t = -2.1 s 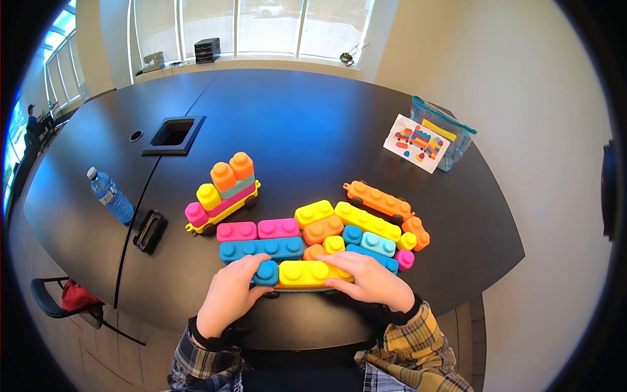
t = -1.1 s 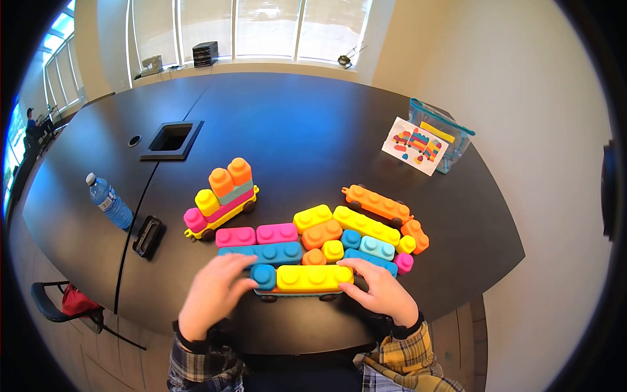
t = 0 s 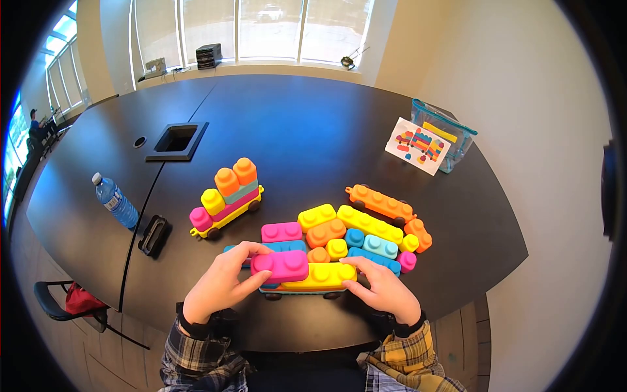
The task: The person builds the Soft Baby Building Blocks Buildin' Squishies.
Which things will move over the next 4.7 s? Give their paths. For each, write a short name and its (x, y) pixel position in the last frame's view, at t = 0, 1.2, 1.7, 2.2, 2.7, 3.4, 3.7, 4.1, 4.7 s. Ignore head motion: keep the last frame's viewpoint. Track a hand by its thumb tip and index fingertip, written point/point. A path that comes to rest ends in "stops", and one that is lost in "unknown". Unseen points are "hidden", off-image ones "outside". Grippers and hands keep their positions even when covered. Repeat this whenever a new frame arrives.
pink two-stud block: (282, 232) (282, 232) (278, 230) (324, 244) (334, 268) (331, 273) (333, 272) (333, 272) (332, 281)
long blue four-stud block: (269, 249) (269, 249) (269, 249) (269, 249) (269, 249) (269, 249) (269, 249) (263, 252) (301, 267)
left hand: (268, 271)/(265, 251) (265, 235)/(263, 220) (266, 229)/(264, 218) (296, 250)/(303, 229) (268, 281)/(268, 255) (265, 277)/(263, 255) (261, 277)/(260, 251) (239, 266)/(237, 242) (265, 273)/(265, 238)
right hand: (344, 282)/(343, 260) (343, 281)/(343, 260) (343, 281)/(343, 260) (330, 258)/(339, 218) (341, 280)/(340, 250) (329, 278)/(327, 255) (331, 280)/(331, 252) (342, 283)/(349, 249) (351, 265)/(359, 222)

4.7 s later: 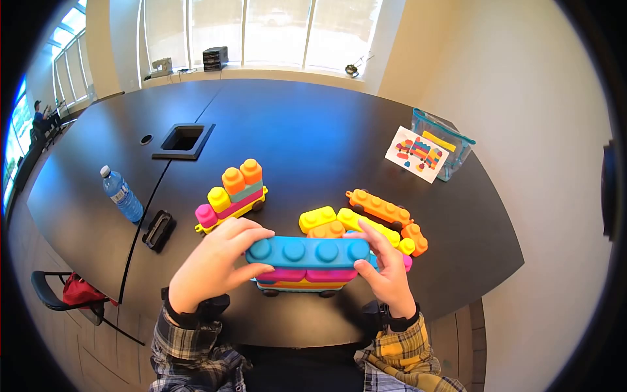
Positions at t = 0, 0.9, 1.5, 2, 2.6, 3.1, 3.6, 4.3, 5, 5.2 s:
teal toy wagon with stacked blocks: (303, 286) (303, 285) (305, 285) (307, 284) (310, 282) (306, 286) (306, 286) (267, 275) (282, 276) (302, 275)
pink two-stud block: (280, 274) (280, 278) (281, 279) (283, 279) (285, 278) hidden hidden (245, 269) (262, 268) (281, 267)
pink two-stud block: (331, 275) (326, 279) (328, 280) (329, 281) (329, 281) hidden hidden (286, 272) (303, 272) (325, 270)
long blue four-stud block: (307, 252) (305, 257) (313, 257) (319, 254) (328, 250) (316, 256) (314, 254) (266, 246) (282, 247) (306, 246)
small orange one-stud block: (317, 251) (317, 251) (317, 251) (317, 251) (317, 251) (317, 251) (317, 251) (317, 251) (330, 218) (335, 204)
left hand: (269, 266)/(270, 232) (271, 269)/(267, 242) (270, 229)/(276, 223) (295, 256)/(300, 244) (257, 236)/(274, 230) (270, 288)/(267, 250) (271, 287)/(266, 248) (233, 267)/(222, 227) (249, 267)/(240, 235) (271, 266)/(263, 235)
right hand: (349, 261)/(358, 221) (340, 267)/(343, 245) (344, 268)/(347, 246) unknown

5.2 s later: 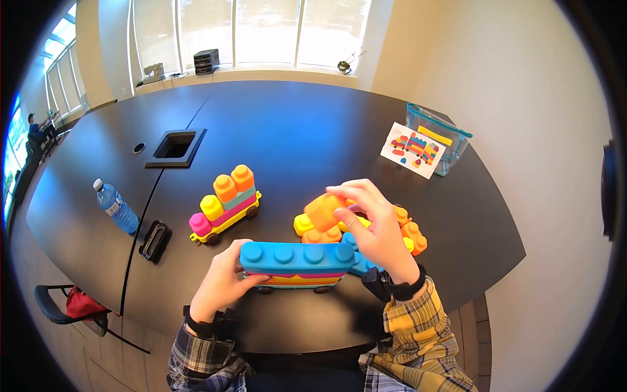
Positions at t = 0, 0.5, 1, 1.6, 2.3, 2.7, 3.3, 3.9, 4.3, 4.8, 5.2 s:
teal toy wagon with stacked blocks: (297, 283) (280, 284) (273, 285) (298, 285) (311, 186) (307, 196) stops
pink two-stud block: (276, 275) (265, 274) (263, 275) (275, 276) (290, 169) (287, 181) stops
pink two-stud block: (321, 275) hidden hidden (324, 276) (334, 170) (327, 181) stops
long blue four-stud block: (298, 257) (271, 269) (268, 271) (302, 258) (315, 153) (308, 165) stops
small orange one-stud block: (325, 212) (249, 255) (249, 257) (259, 249) (279, 139) (277, 152) stops
orange wheeled wagon base: (400, 214) (400, 214) (400, 214) (400, 214) (400, 214) (400, 214) (400, 214) (400, 214) (374, 200) (312, 255) (293, 284)
left hand: (266, 274)/(256, 243) (268, 275)/(261, 243) (270, 275)/(263, 244) (264, 282)/(259, 255) (279, 181)/(273, 156) (279, 189)/(268, 170) (234, 193)/(233, 166) (241, 199)/(236, 168) (260, 258)/(253, 235) (260, 272)/(247, 239) (274, 297)/(272, 267)
right hand: (338, 206)/(334, 185) (264, 251)/(247, 235) (265, 254)/(250, 235) (339, 282)/(345, 248) (339, 176)/(345, 152) (332, 187)/(336, 165) (332, 189)/(335, 166) (359, 197)/(363, 176) (384, 215)/(383, 198) (337, 275)/(330, 243) (309, 293)/(302, 270)

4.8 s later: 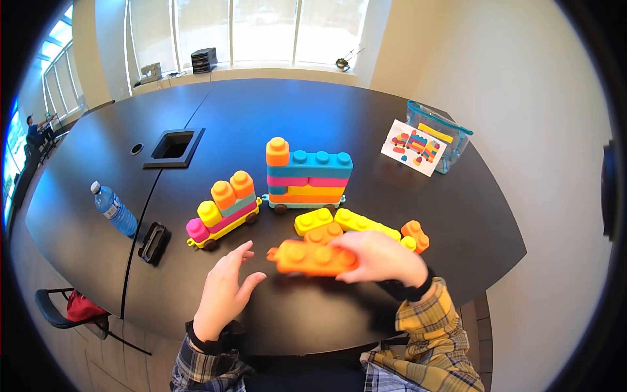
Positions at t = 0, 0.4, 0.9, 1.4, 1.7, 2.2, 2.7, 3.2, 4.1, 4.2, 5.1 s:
orange wheeled wagon base: (317, 259) (297, 286) (305, 281) (306, 280) (307, 281) (305, 282) (297, 290) (300, 291) (304, 289) stops
blue three-stud block: (372, 266) (372, 266) (372, 266) (371, 266) (371, 266) (340, 264) (295, 278) stops
small yellow one-stud block: (335, 250) (335, 250) (335, 250) (335, 250) (335, 250) (335, 250) (335, 250) (335, 250) (335, 253) (338, 250) (342, 277)
left hand: (261, 274)/(248, 241) (277, 299)/(274, 268) (281, 295)/(277, 264) (283, 295)/(277, 265) (283, 295)/(279, 265) (282, 296)/(274, 253) (271, 286)/(270, 264) (278, 289)/(274, 265) (280, 288)/(273, 267) stops
right hand: (340, 276)/(333, 243) (312, 294)/(304, 270) (336, 283)/(333, 268) (378, 266)/(384, 254) (387, 275)/(394, 264) (365, 271)/(371, 255) (316, 280)/(320, 266) (313, 282)/(318, 269) (338, 255)/(341, 242) (342, 252)/(347, 240) (340, 281)/(345, 267)

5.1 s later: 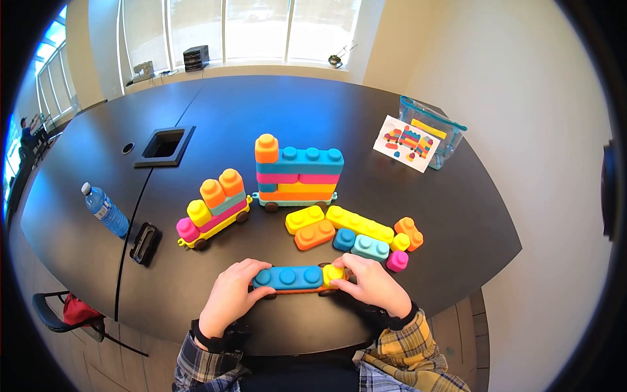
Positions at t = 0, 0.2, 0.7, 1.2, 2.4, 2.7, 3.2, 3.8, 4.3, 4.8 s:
orange wheeled wagon base: (299, 290) (299, 291) (301, 292) (302, 291) (286, 293) (288, 293) (303, 290) stops
blue three-stud block: (288, 277) (288, 279) (290, 279) (290, 279) (308, 276) (309, 275) (313, 277) (312, 275) (298, 285) (297, 285)
orange two-stud block: (315, 234) (315, 234) (315, 234) (314, 235) (277, 275) (278, 275) (280, 273) (278, 273) stops
orange two-stud block: (409, 232) (409, 232) (409, 232) (409, 232) (409, 232) (409, 232) (409, 232) (417, 210) (326, 268) (324, 269)
left hand: (274, 288)/(268, 265) (275, 290)/(268, 267) (275, 289)/(269, 267) (274, 287)/(269, 266) (263, 282)/(262, 260) (267, 283)/(262, 257) (275, 285)/(266, 257) (275, 280)/(268, 255) stops
right hand: (332, 279)/(337, 266) (331, 280)/(340, 266) (332, 281)/(339, 266) (334, 232)/(334, 223) (290, 280)/(294, 263) (295, 280)/(293, 255) (413, 238)/(419, 228) (424, 219)/(431, 209) (340, 268)/(338, 250) (324, 272)/(318, 253)

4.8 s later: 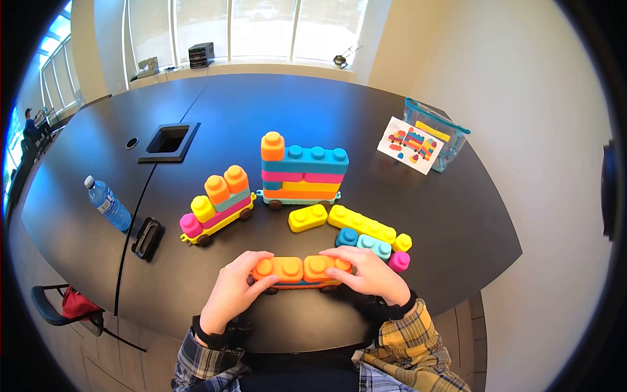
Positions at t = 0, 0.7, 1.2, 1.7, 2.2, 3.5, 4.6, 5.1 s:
orange two-stud block: (277, 269) (276, 269) (278, 268) (278, 269) (279, 268) (285, 280) stops
orange two-stud block: (327, 268) (326, 268) (329, 266) (329, 267) (328, 266) (314, 269) (329, 266) (338, 263)
yellow two-stud block: (308, 218) (308, 218) (308, 218) (308, 219) (304, 215) (278, 263) stops
small yellow one-stud block: (402, 243) (402, 243) (402, 243) (402, 243) (402, 243) (402, 243) (385, 219) (316, 262)
right hand: (327, 271)/(322, 252) (326, 271)/(326, 250) (335, 271)/(337, 251) (322, 216)/(320, 206) (311, 218)/(318, 201) (290, 270)/(292, 249) (389, 227)/(393, 207) (317, 266)/(314, 246)

